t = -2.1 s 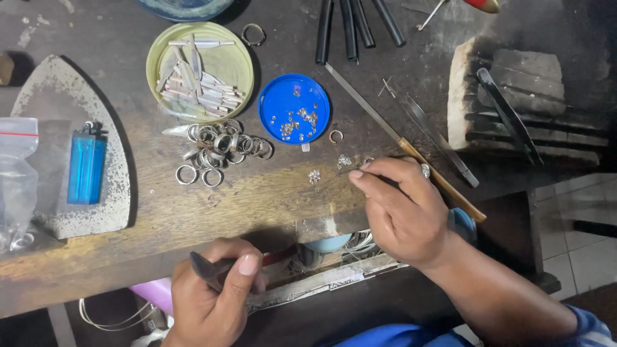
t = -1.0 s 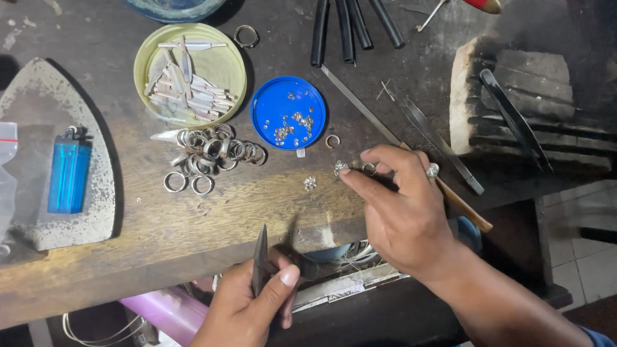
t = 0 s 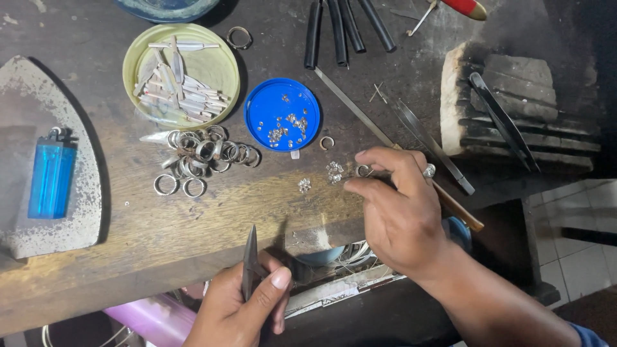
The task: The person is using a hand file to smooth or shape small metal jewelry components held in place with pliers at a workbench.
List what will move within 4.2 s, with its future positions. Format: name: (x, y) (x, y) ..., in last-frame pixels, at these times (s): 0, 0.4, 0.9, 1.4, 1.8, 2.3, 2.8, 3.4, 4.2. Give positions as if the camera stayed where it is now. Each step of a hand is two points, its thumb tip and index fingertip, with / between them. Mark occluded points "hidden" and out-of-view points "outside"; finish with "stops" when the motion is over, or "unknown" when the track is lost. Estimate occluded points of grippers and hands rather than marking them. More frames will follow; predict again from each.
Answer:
needle-nose metal pliers: (250, 267) (256, 271) (256, 269) (256, 268) (256, 268) (299, 296) (317, 302) (316, 301) (313, 309)
tiny silver jewelry piece: hidden hidden hidden hidden hidden (381, 218) (351, 270) (343, 270) (343, 277)
left hand: (286, 274)/(285, 288) (290, 277)/(287, 291) (291, 278)/(287, 293) (294, 272)/(288, 290) (295, 277)/(287, 300) (323, 307)/(326, 315) (334, 315)/(330, 293) (332, 309)/(323, 294) (334, 318)/(325, 325)
right hand: (366, 184)/(348, 182) (369, 191)/(345, 186) (373, 197)/(351, 194) (352, 194)/(353, 194) (388, 202)/(376, 201) (388, 215)/(380, 225) (356, 261)/(359, 277) (350, 266)/(353, 278) (350, 290)/(342, 282)

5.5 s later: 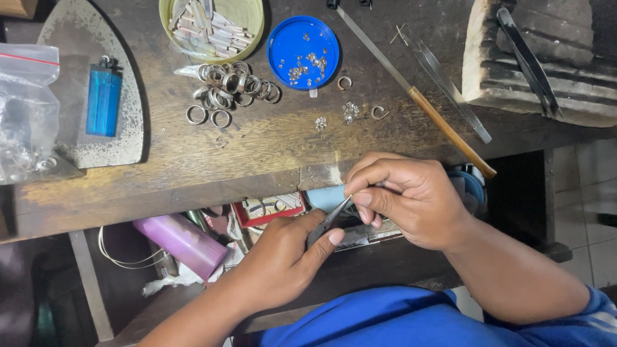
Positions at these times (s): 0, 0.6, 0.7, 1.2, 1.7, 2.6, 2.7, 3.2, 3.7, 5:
needle-nose metal pliers: (323, 227) (320, 222) (318, 222) (312, 217) (314, 213) (323, 213) stops
wooden-handled hand file: (411, 91) (411, 91) (413, 88) (439, 86) (407, 237) (385, 235) (387, 237) (388, 230) (391, 218) (397, 229)
tiny silver jewelry piece: (350, 196) (344, 193) (341, 194) (329, 190) (331, 184) (343, 185) stops
left hand: (339, 233)/(328, 240) (337, 225)/(317, 244) (337, 224)/(314, 245) (329, 220)/(308, 242) (327, 215)/(305, 239) (332, 215)/(324, 230) (333, 215)/(325, 228) (331, 215)/(322, 229) (327, 209)/(320, 233) (330, 213)/(322, 227)
right hand: (356, 197)/(345, 194) (416, 126)/(410, 116) (434, 107)/(429, 92) (467, 101)/(464, 69) (420, 254)/(403, 225) (392, 240)/(373, 216) (397, 245)/(379, 219) (395, 235)/(375, 211) (398, 222)/(377, 203) (401, 231)/(377, 216)

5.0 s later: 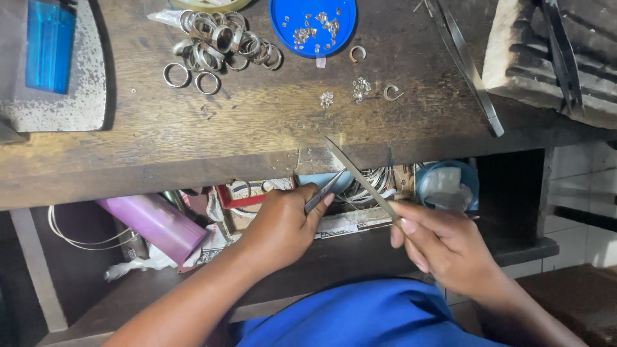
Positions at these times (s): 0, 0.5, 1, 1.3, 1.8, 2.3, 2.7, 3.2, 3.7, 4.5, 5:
needle-nose metal pliers: (318, 197) (317, 197) (319, 229) (320, 239) (322, 242) (321, 243) (321, 243) (314, 204) (314, 197) stops
wooden-handled hand file: (396, 220) (393, 218) (385, 205) (378, 223) (376, 220) (376, 225) (376, 223) (389, 197) (403, 233) (389, 222) (399, 212)
tiny silver jewelry piece: (345, 169) (344, 169) (359, 215) (361, 234) (361, 234) (360, 237) (360, 236) (344, 180) (341, 172) stops
left hand: (327, 200)/(317, 213) (324, 195)/(315, 220) (330, 224)/(310, 241) (333, 237)/(310, 252) (336, 243)/(313, 257) (335, 245)/(311, 261) (336, 246)/(313, 260) (325, 206)/(306, 228) (322, 201)/(311, 214) (322, 202)/(310, 215) (321, 193)/(306, 223)
right hand: (407, 224)/(380, 206) (404, 222)/(382, 200) (372, 227)/(373, 185) (365, 238)/(360, 198) (361, 239)/(359, 196) (362, 238)/(363, 201) (358, 238)/(361, 197) (394, 214)/(384, 180) (416, 240)/(395, 211) (398, 230)/(381, 202) (410, 217)/(390, 189)

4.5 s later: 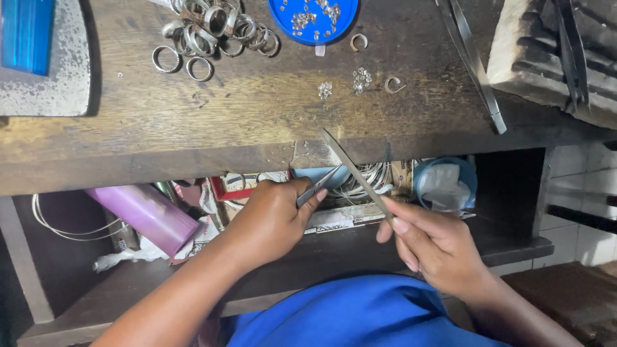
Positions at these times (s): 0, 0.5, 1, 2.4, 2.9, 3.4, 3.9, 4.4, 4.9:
needle-nose metal pliers: (312, 190) (313, 189) (311, 190) (310, 190) (310, 189) (315, 228) (316, 233) (317, 229) (310, 191)
wooden-handled hand file: (389, 218) (400, 209) (381, 205) (375, 194) (376, 186) (374, 203) (376, 207) (376, 203) (401, 224)
tiny silver jewelry piece: (341, 164) (342, 163) (340, 165) (339, 163) (339, 165) (357, 217) (359, 224) (360, 220) (339, 166)
left hand: (321, 195)/(309, 209) (320, 187)/(304, 217) (320, 185)/(304, 216) (319, 195)/(304, 211) (321, 194)/(300, 218) (329, 238)/(310, 241) (334, 245)/(314, 243) (334, 240)/(308, 242) (318, 196)/(304, 210)
right hand: (399, 226)/(382, 198) (412, 213)/(392, 185) (388, 210)/(372, 186) (384, 201)/(367, 174) (386, 189)/(366, 169) (363, 226)/(367, 179) (360, 228)/(373, 181) (359, 226)/(371, 179) (413, 229)/(393, 198)

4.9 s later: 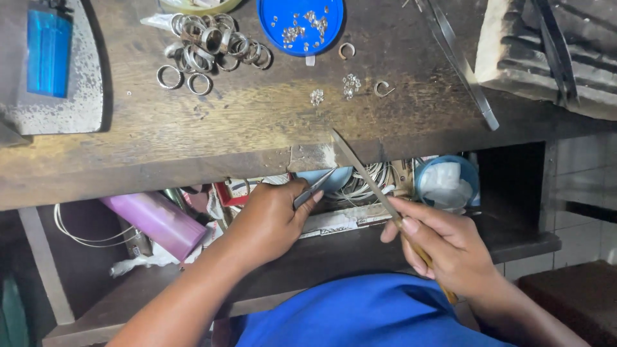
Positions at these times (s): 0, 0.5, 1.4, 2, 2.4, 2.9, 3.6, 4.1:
needle-nose metal pliers: (309, 193) (309, 193) (310, 191) (310, 192) (310, 192) (309, 191) (310, 192) (308, 206)
wooden-handled hand file: (398, 221) (374, 208) (370, 197) (375, 207) (369, 192) (366, 197) (383, 219) (383, 180)
tiny silver jewelry piece: (336, 168) (337, 167) (337, 165) (337, 166) (336, 165) (336, 165) (338, 167) (341, 188)
left hand: (317, 197)/(305, 212) (315, 196)/(305, 208) (318, 195)/(303, 212) (319, 196)/(307, 212) (318, 194)/(302, 213) (318, 195)/(303, 213) (318, 197)/(310, 209) (320, 212)/(309, 223)
right hand: (409, 226)/(390, 196) (384, 216)/(366, 190) (381, 205)/(365, 179) (384, 212)/(367, 187) (379, 199)/(363, 172) (375, 204)/(359, 177) (392, 228)/(377, 199) (384, 196)/(377, 155)

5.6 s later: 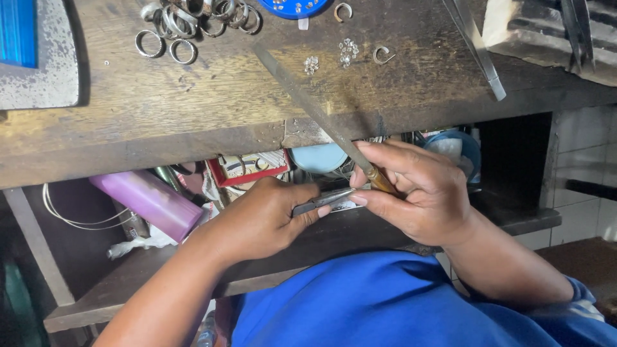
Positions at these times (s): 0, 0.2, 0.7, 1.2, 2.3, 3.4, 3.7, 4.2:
needle-nose metal pliers: (313, 203) (313, 203) (313, 205) (305, 177) (307, 170) (308, 170) (309, 171) (310, 201)
wooden-handled hand file: (370, 171) (368, 175) (367, 176) (392, 165) (371, 178) (373, 181) (373, 184) (369, 173)
tiny silver jewelry piece: (355, 190) (354, 192) (354, 192) (335, 153) (335, 143) (336, 142) (336, 144) (350, 187)
left hand: (328, 212)/(306, 216) (325, 213)/(307, 217) (329, 214)/(309, 216) (319, 181)/(301, 198) (320, 175)/(303, 195) (321, 176)/(300, 198) (317, 171)/(302, 200) (323, 208)/(302, 213)
right hand: (353, 197)/(364, 144) (354, 196)/(360, 148) (353, 197)/(361, 152) (390, 180)/(389, 138) (380, 184)/(362, 156) (384, 187)/(366, 160) (384, 189)/(365, 163) (359, 196)/(362, 147)

